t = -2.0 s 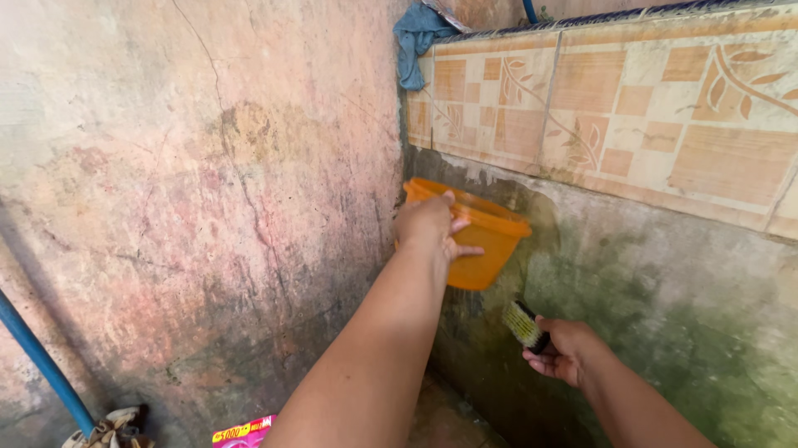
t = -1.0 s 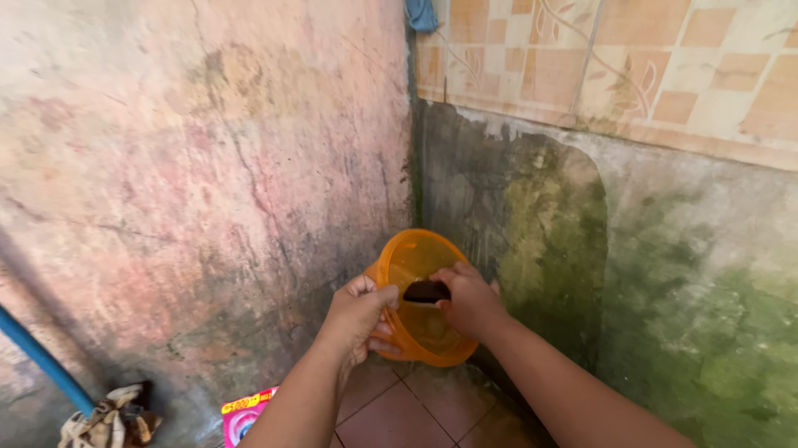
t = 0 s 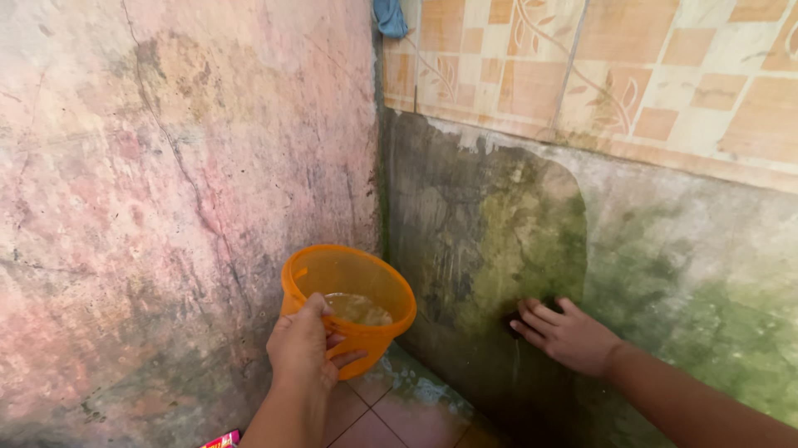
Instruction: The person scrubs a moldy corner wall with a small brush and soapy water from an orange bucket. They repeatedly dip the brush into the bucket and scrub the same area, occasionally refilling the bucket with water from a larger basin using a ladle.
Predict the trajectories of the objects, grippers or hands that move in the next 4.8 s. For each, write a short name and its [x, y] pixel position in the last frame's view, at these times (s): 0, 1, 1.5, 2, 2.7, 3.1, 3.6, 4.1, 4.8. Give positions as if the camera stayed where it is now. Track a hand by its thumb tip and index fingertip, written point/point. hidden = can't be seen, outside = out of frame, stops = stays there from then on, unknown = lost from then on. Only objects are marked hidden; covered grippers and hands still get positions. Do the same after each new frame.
orange plastic bucket: [349, 309] [364, 291] [367, 297] [377, 296] [369, 296] [358, 292] [354, 300] [356, 308] [361, 311]
small black scrub brush: [530, 320] [584, 174] [542, 280] [547, 321] [543, 331] [533, 185] [487, 221] [492, 321] [536, 367]
left hand: [327, 302]/[319, 313] [331, 297]/[323, 309] [336, 303]/[329, 314] [339, 302]/[334, 317] [335, 301]/[332, 314] [319, 296]/[322, 311] [320, 302]/[317, 318] [323, 313]/[315, 326] [327, 312]/[325, 328]
right hand: [547, 330]/[505, 310] [630, 223]/[565, 183] [600, 299]/[531, 279] [580, 337]/[525, 317] [559, 355]/[517, 339] [582, 239]/[525, 190] [531, 256]/[488, 221] [512, 328]/[481, 318] [553, 392]/[526, 381]

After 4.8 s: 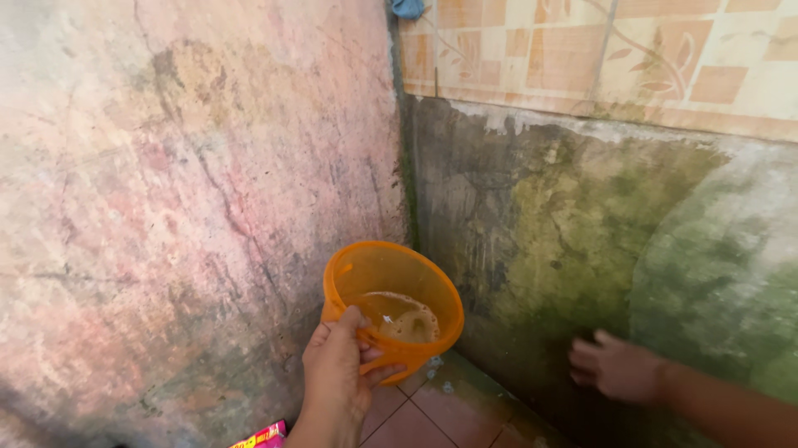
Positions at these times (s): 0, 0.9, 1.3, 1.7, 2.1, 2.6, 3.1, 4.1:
orange plastic bucket: [391, 310] [447, 313] [474, 326] [428, 316] [415, 307] [407, 306] [399, 313] [391, 312]
small black scrub brush: [583, 357] [484, 299] [489, 306] [575, 325] [538, 266] [570, 356] [561, 364] [516, 269]
left hand: [357, 312]/[356, 329] [421, 313]/[409, 327] [441, 315]/[435, 324] [405, 311]/[395, 325] [393, 306]/[383, 316] [387, 308]/[377, 314] [377, 311]/[367, 319] [364, 317]/[354, 327]
right hand: [604, 384]/[573, 373] [504, 319]/[478, 273] [508, 323]/[469, 297] [616, 345]/[565, 326] [593, 296]/[539, 274] [599, 374]/[560, 366] [587, 380]/[551, 376] [559, 294]/[518, 275]

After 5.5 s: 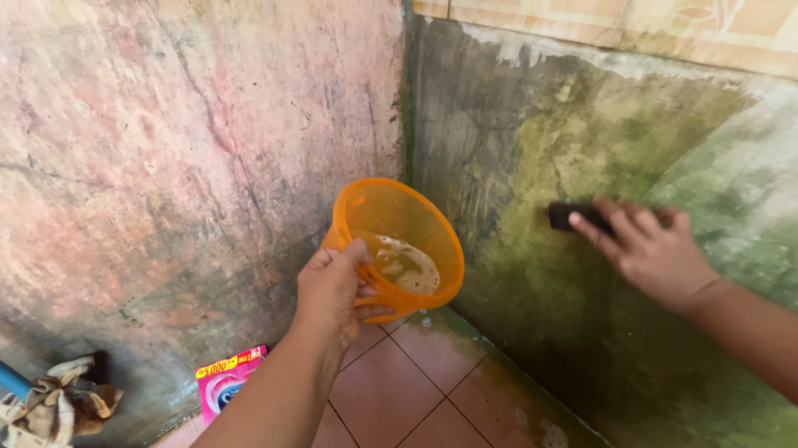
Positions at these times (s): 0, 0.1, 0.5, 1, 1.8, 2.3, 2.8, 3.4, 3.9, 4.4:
orange plastic bucket: [395, 248] [401, 251] [446, 256] [478, 265] [464, 259] [451, 257] [444, 263] [447, 267] [432, 261] [412, 248]
small black scrub brush: [580, 218] [568, 254] [474, 256] [543, 205] [627, 179] [597, 258] [594, 295] [610, 256] [605, 158] [547, 269]
left hand: [367, 252]/[354, 262] [373, 253]/[358, 264] [421, 253]/[407, 266] [452, 263]/[437, 270] [431, 257]/[419, 267] [421, 253]/[408, 265] [412, 261]/[398, 270] [412, 258]/[403, 272] [400, 253]/[389, 267] [380, 244]/[371, 256]
right hand: [634, 251]/[572, 223] [618, 272]/[551, 254] [507, 274]/[471, 239] [579, 229]/[547, 196] [673, 217]/[618, 177] [660, 271]/[580, 257] [634, 303]/[570, 291] [670, 274]/[594, 256] [643, 197]/[599, 157] [580, 283]/[535, 265]

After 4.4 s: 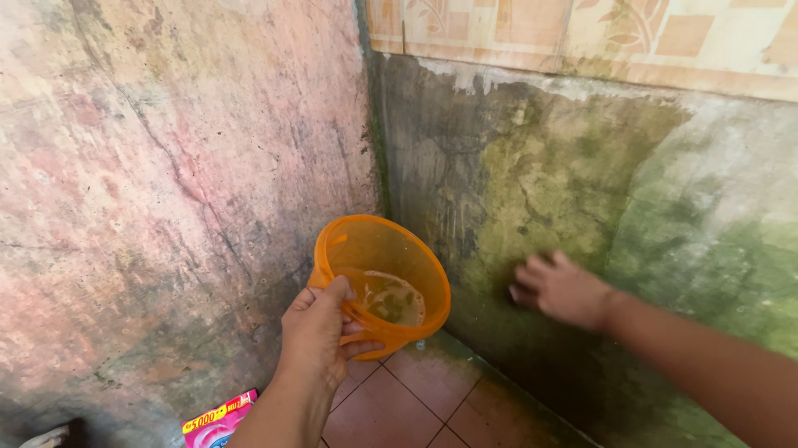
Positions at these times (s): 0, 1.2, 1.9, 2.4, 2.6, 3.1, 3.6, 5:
orange plastic bucket: [380, 285] [364, 294] [395, 296] [400, 297] [387, 300] [388, 295] [396, 293] [371, 270]
small black scrub brush: [524, 286] [489, 291] [415, 312] [513, 195] [530, 287] [547, 174] [560, 245] [510, 209]
left hand: [347, 284]/[339, 298] [333, 295]/[322, 307] [374, 298]/[361, 311] [375, 294]/[362, 309] [358, 295]/[350, 310] [354, 291]/[345, 306] [361, 292]/[354, 304] [329, 276]/[328, 292]
right hand: [557, 297]/[512, 283] [508, 312]/[488, 302] [424, 332]/[406, 312] [553, 221]/[501, 191] [563, 305]/[518, 291] [592, 205]/[535, 175] [633, 260]/[551, 245] [575, 226]/[499, 204]

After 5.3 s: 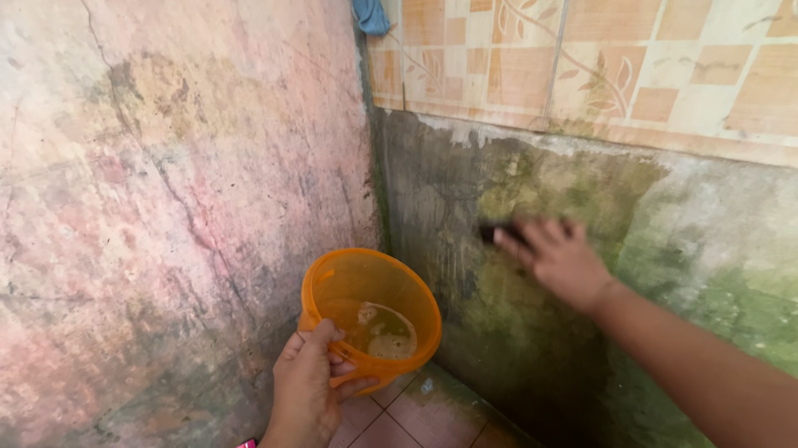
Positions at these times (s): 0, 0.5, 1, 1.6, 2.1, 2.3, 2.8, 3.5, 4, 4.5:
orange plastic bucket: [370, 319] [340, 384] [342, 261] [341, 367] [395, 241] [355, 263] [313, 364] [299, 407] outside outside
small black scrub brush: [504, 233] [532, 369] [537, 377] [578, 428] [571, 423] [566, 420] [464, 339] [346, 426] outside outside
left hand: [329, 325]/[332, 340] [322, 355]/[313, 368] [370, 261]/[357, 270] [378, 346]/[358, 349] [442, 297]/[428, 295] [389, 327]/[380, 313] [299, 372]/[279, 388] outside outside outside
right hand: [545, 256]/[495, 232] [543, 369]/[524, 360] [549, 378]/[532, 369] [578, 423]/[563, 411] [576, 418]/[556, 399] [573, 414]/[552, 396] [475, 321]/[477, 340] [368, 383]/[370, 389] outside [349, 372]/[342, 379]

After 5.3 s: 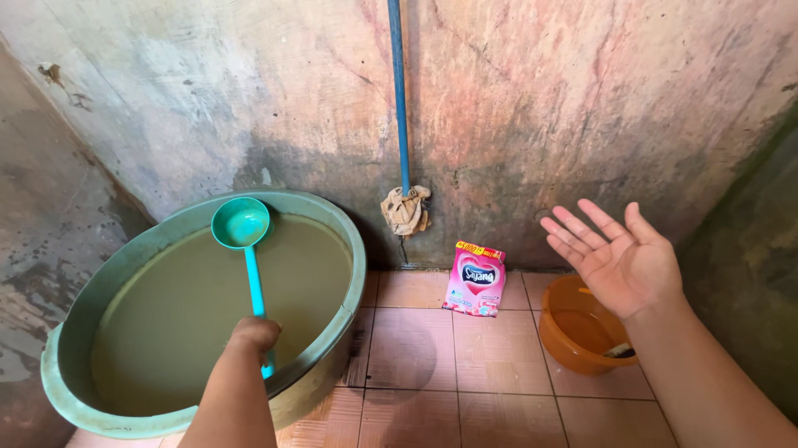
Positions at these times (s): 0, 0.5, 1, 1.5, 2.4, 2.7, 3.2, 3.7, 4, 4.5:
teal long-handled ladle: [248, 249] [270, 261] [288, 239] [460, 192] [681, 185] [699, 168] [730, 171] [755, 174] [701, 184] [407, 199]
left hand: [276, 324]/[259, 330] [244, 290]/[237, 296] [242, 283]/[230, 304] [354, 247]/[349, 248] [523, 242]/[510, 236] [531, 230]/[529, 228] [547, 229]/[548, 223] [535, 226]/[550, 212] [500, 232]/[507, 221] [298, 260]/[289, 243]
right hand: [634, 202]/[580, 201] [652, 198]/[588, 202] [678, 200]/[609, 201] [663, 235]/[627, 231] [615, 278]/[609, 274] [619, 270]/[606, 269] [616, 276]/[612, 278] [618, 261]/[617, 266] [618, 261]/[629, 252] [597, 256]/[630, 222]

